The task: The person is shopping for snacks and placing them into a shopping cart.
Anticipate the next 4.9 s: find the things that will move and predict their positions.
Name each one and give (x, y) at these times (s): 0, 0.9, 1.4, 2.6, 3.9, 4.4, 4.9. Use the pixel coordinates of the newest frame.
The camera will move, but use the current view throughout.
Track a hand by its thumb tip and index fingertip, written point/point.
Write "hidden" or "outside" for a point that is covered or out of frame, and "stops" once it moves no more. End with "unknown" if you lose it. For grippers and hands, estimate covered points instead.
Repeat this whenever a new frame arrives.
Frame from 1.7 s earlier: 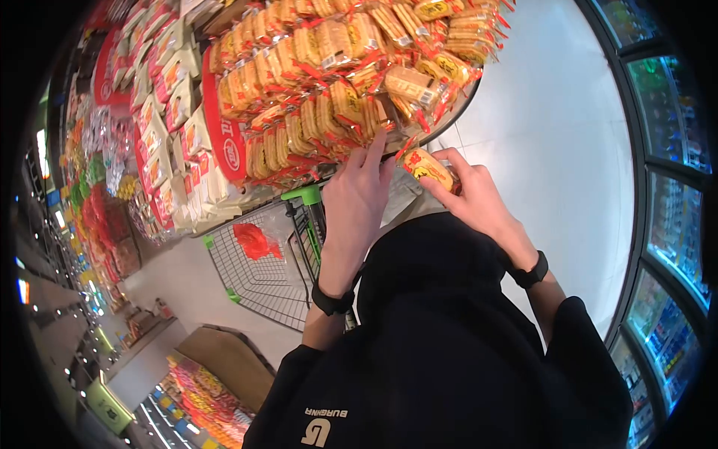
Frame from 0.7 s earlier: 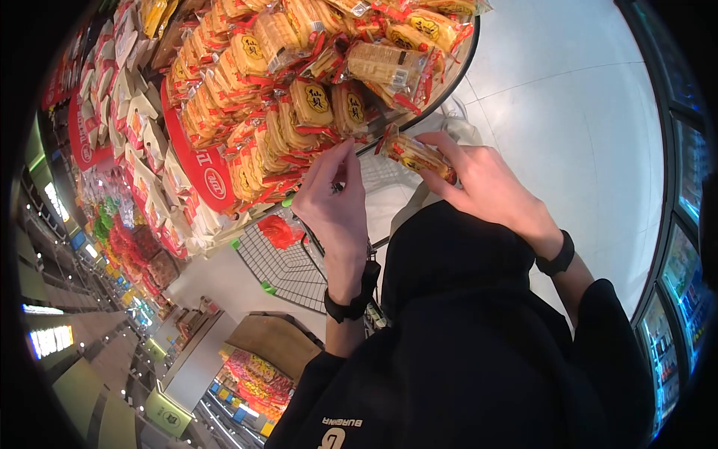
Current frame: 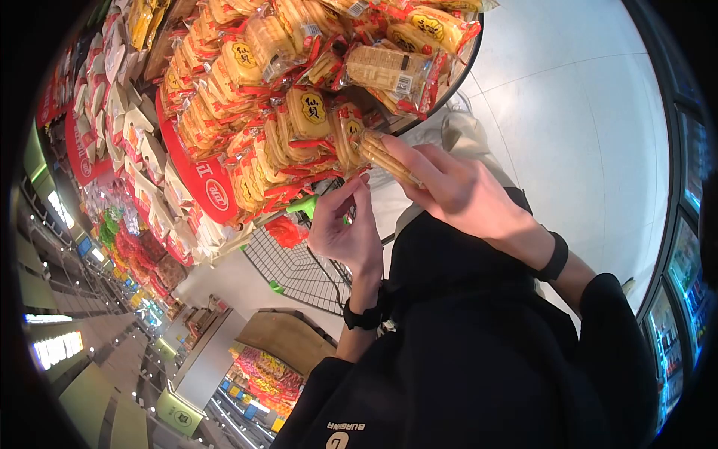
yellow and red rice cracker packet: (388, 161) (384, 162) (370, 127) (338, 103) (275, 198) (277, 208) (342, 123)
yellow and red rice cracker packet: (350, 137) (352, 137) (348, 132) (320, 138) hidden hidden hidden
left hand: (359, 183)/(356, 182) (352, 183)/(350, 186) (366, 172)/(358, 166) (342, 164)/(281, 135) (337, 228)/(245, 226) (334, 238)/(257, 242) (358, 201)/(312, 179)
right hand: (413, 187)/(390, 141) (424, 189)/(384, 146) (372, 152)/(381, 118) (329, 97)/(317, 71) (278, 210)/(276, 189) (288, 241)/(277, 194) (358, 162)/(343, 102)

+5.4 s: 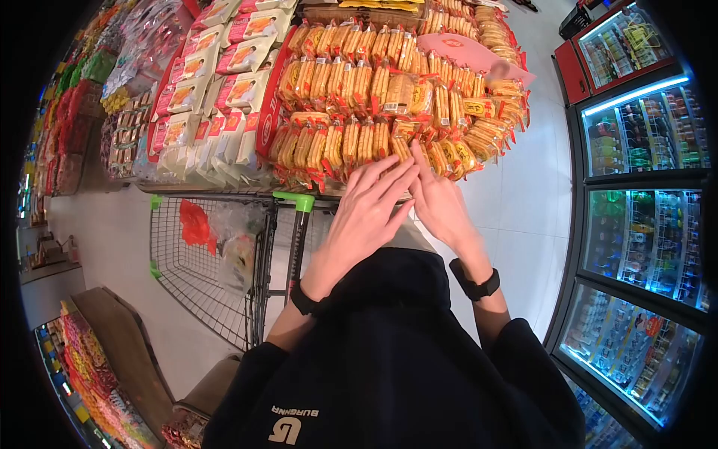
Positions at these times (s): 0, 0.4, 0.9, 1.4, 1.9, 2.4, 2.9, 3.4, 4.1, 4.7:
yellow and red rice cracker packet: (408, 128) (408, 128) (408, 130) (408, 129) (413, 124) (422, 122) (429, 145) (431, 145) (419, 159) (415, 159)
left hand: (406, 204)/(415, 167) (407, 188)/(410, 162) (404, 188)/(408, 165) (404, 187)/(408, 164) (400, 183)/(406, 160) (400, 182)/(405, 158) (402, 172)/(406, 149) (399, 174)/(404, 146) (399, 181)/(405, 143) (405, 181)/(407, 147)
right hand: (411, 178)/(416, 148) (432, 141)/(433, 133) (422, 133)/(424, 128) (431, 135)/(424, 124) (440, 131)/(432, 118) (452, 114)/(454, 111) (440, 119)/(445, 117) (426, 134)/(441, 139) (409, 181)/(420, 140) (417, 174)/(419, 150)

